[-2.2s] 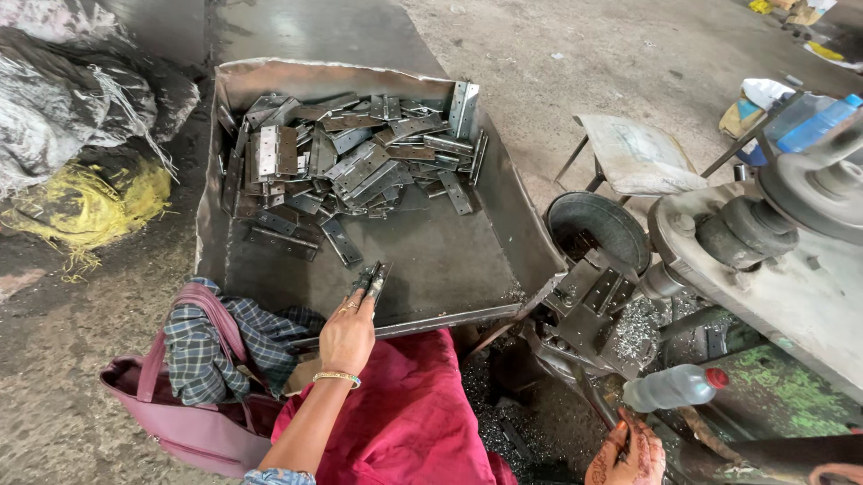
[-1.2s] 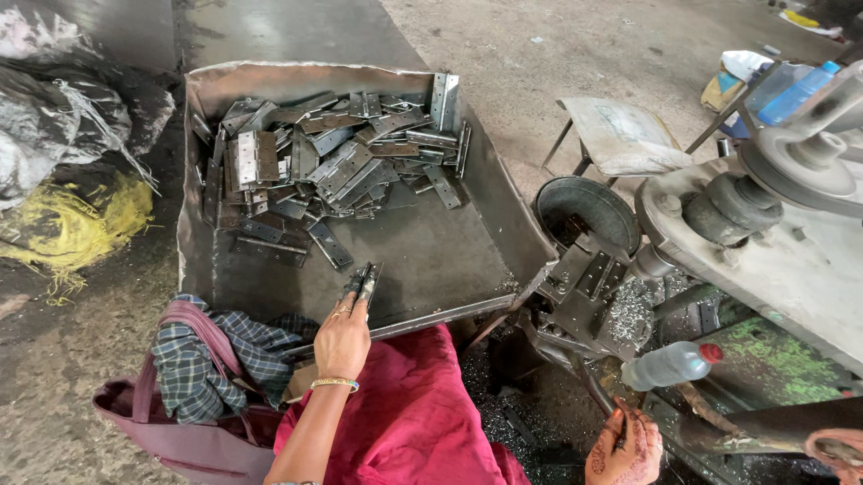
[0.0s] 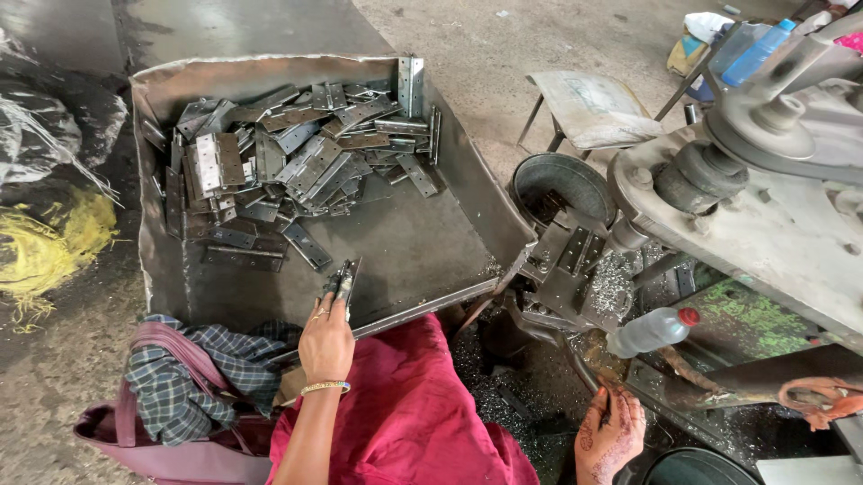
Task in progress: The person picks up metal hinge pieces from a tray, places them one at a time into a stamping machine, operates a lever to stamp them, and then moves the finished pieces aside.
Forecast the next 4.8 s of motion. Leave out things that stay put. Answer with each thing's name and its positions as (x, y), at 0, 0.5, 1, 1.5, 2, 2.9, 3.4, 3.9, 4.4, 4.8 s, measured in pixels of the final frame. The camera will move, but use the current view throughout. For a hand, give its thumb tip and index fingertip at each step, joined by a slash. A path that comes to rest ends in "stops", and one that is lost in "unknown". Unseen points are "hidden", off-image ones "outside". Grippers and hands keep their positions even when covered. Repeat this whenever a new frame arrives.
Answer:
bent metal lever: (580, 366) (582, 370) (580, 376) (558, 365) (557, 365) (539, 388) (535, 391) (538, 390) (565, 371) (558, 375)
steel hinge with holes: (343, 282) (338, 281) (333, 283) (483, 294) (550, 294) (566, 265) (566, 259) (566, 248) (573, 277) (593, 261)
left hand: (339, 315)/(338, 298) (337, 315)/(336, 298) (327, 318)/(329, 297) (464, 319)/(474, 298) (555, 330)/(552, 304) (564, 292)/(553, 284) (564, 286)/(560, 277) (564, 273)/(562, 272) (563, 333)/(554, 303) (595, 299)/(602, 279)
right hand: (604, 392)/(608, 381) (603, 392)/(608, 383) (588, 400)/(600, 383) (567, 405)/(576, 370) (563, 409)/(572, 382) (538, 416)/(552, 415) (533, 419)/(553, 410) (537, 418)/(553, 410) (566, 401)/(579, 394) (560, 406)/(572, 394)

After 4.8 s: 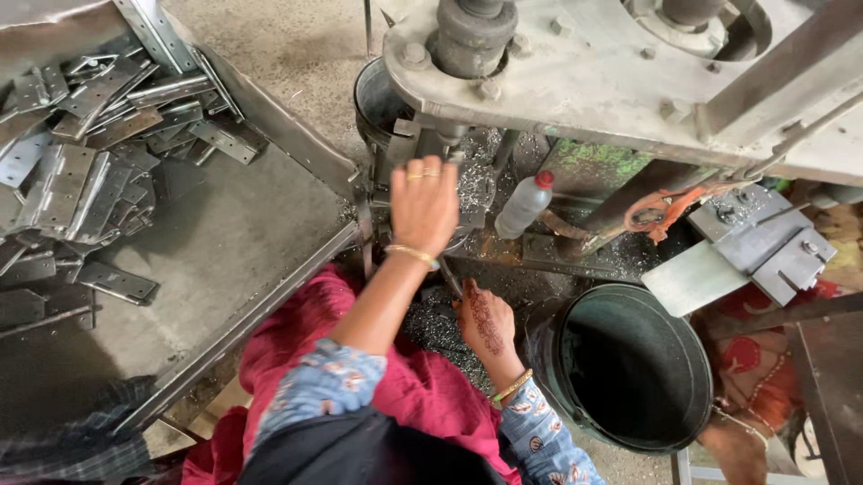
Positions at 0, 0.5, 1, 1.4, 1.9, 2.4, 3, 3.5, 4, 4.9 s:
bent metal lever: (450, 278) (449, 271) (450, 279) (449, 293) (442, 298) (447, 290) (452, 280) (452, 295) (435, 262) (453, 257)
steel hinge with holes: (431, 155) (421, 198) (422, 183) (416, 186) (413, 180) (427, 159) (423, 153) (431, 151) (426, 156) (426, 156)
open dark steel hinge: (47, 317) (47, 317) (47, 317) (47, 317) (47, 317) (47, 317) (47, 317) (47, 317) (47, 317) (9, 334)
left hand: (448, 192)/(447, 169) (419, 222)/(413, 206) (425, 213)/(423, 211) (414, 220)/(412, 215) (414, 217)/(406, 203) (425, 199)/(422, 183) (418, 190)/(417, 186) (423, 193)/(423, 171) (267, 298)/(266, 281) (101, 311)/(82, 308)
right hand: (460, 305)/(469, 289) (465, 308)/(470, 291) (460, 314)/(470, 301) (456, 323)/(471, 309) (451, 334)/(462, 316) (458, 320)/(466, 310) (463, 317)/(482, 298) (458, 333)/(473, 325) (456, 240)/(465, 237) (482, 242)/(488, 250)

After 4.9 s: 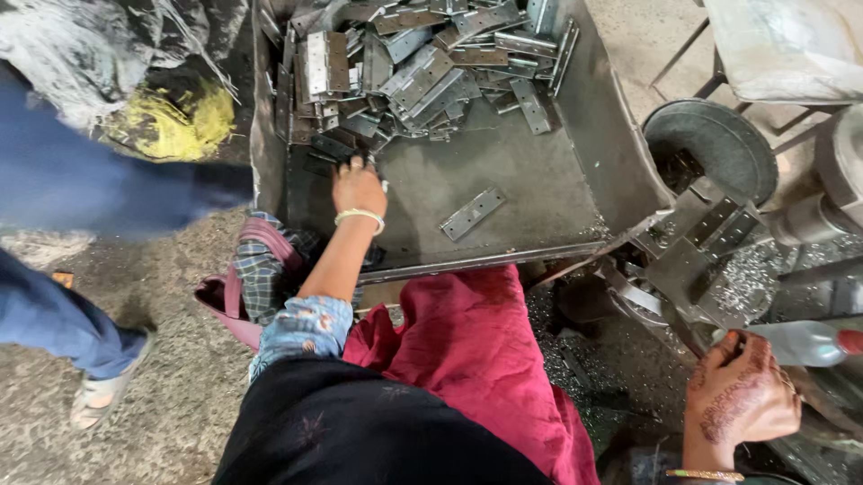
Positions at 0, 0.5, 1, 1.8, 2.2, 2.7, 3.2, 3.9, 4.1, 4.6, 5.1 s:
open dark steel hinge: (340, 162) (469, 201) stops
small dark steel hinge: (334, 143) (349, 129) (339, 159) (398, 173) (447, 177) stops
left hand: (384, 180)/(373, 170) (390, 153)/(375, 131) (365, 171)/(358, 178) (404, 188)/(401, 192) (443, 199)/(443, 196) (440, 206)/(443, 196) (440, 208)/(440, 199) stops
right hand: (738, 348)/(735, 359) (735, 348)/(739, 361) (742, 337)/(742, 353) (725, 337)/(731, 345) (719, 339)/(731, 343) (715, 344)/(735, 342) stops

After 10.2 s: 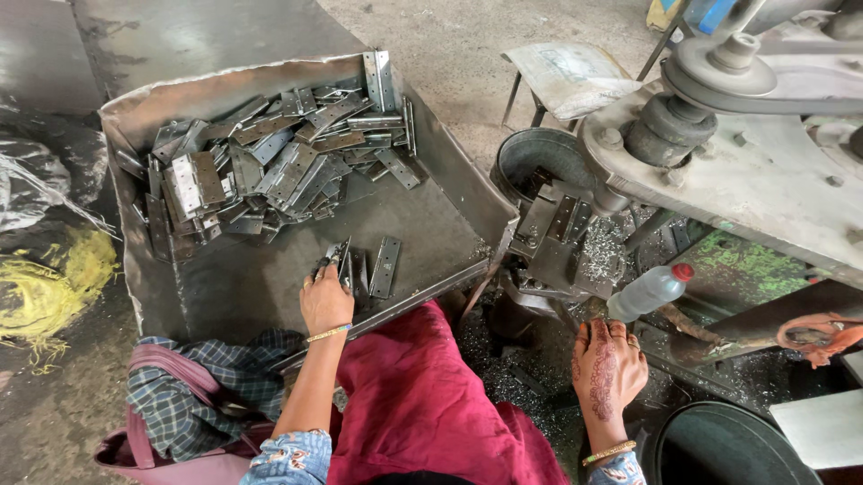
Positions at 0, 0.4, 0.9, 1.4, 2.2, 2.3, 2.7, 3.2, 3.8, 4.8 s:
right hand: (586, 327)/(595, 322) (583, 330)/(596, 323) (583, 336)/(595, 330) (583, 337)/(595, 332) (583, 341)/(594, 336) (583, 340)/(593, 337) (582, 342)/(594, 338) (581, 346)/(594, 339) (580, 348)/(592, 341) (593, 332)/(603, 335)

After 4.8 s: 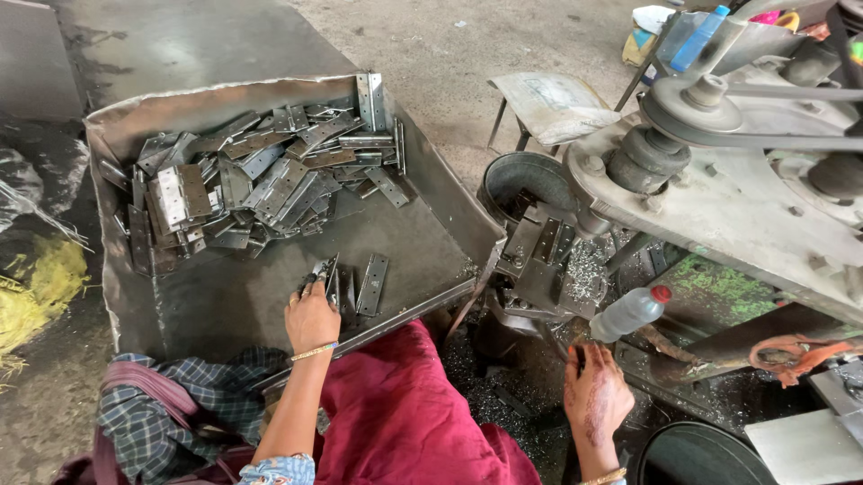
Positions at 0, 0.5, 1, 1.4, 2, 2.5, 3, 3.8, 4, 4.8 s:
right hand: (574, 348)/(583, 351) (582, 323)/(587, 323) (582, 328)/(589, 327) (581, 328)/(589, 328) (581, 329)/(589, 327) (580, 331)/(588, 329) (580, 332)/(588, 330) stops

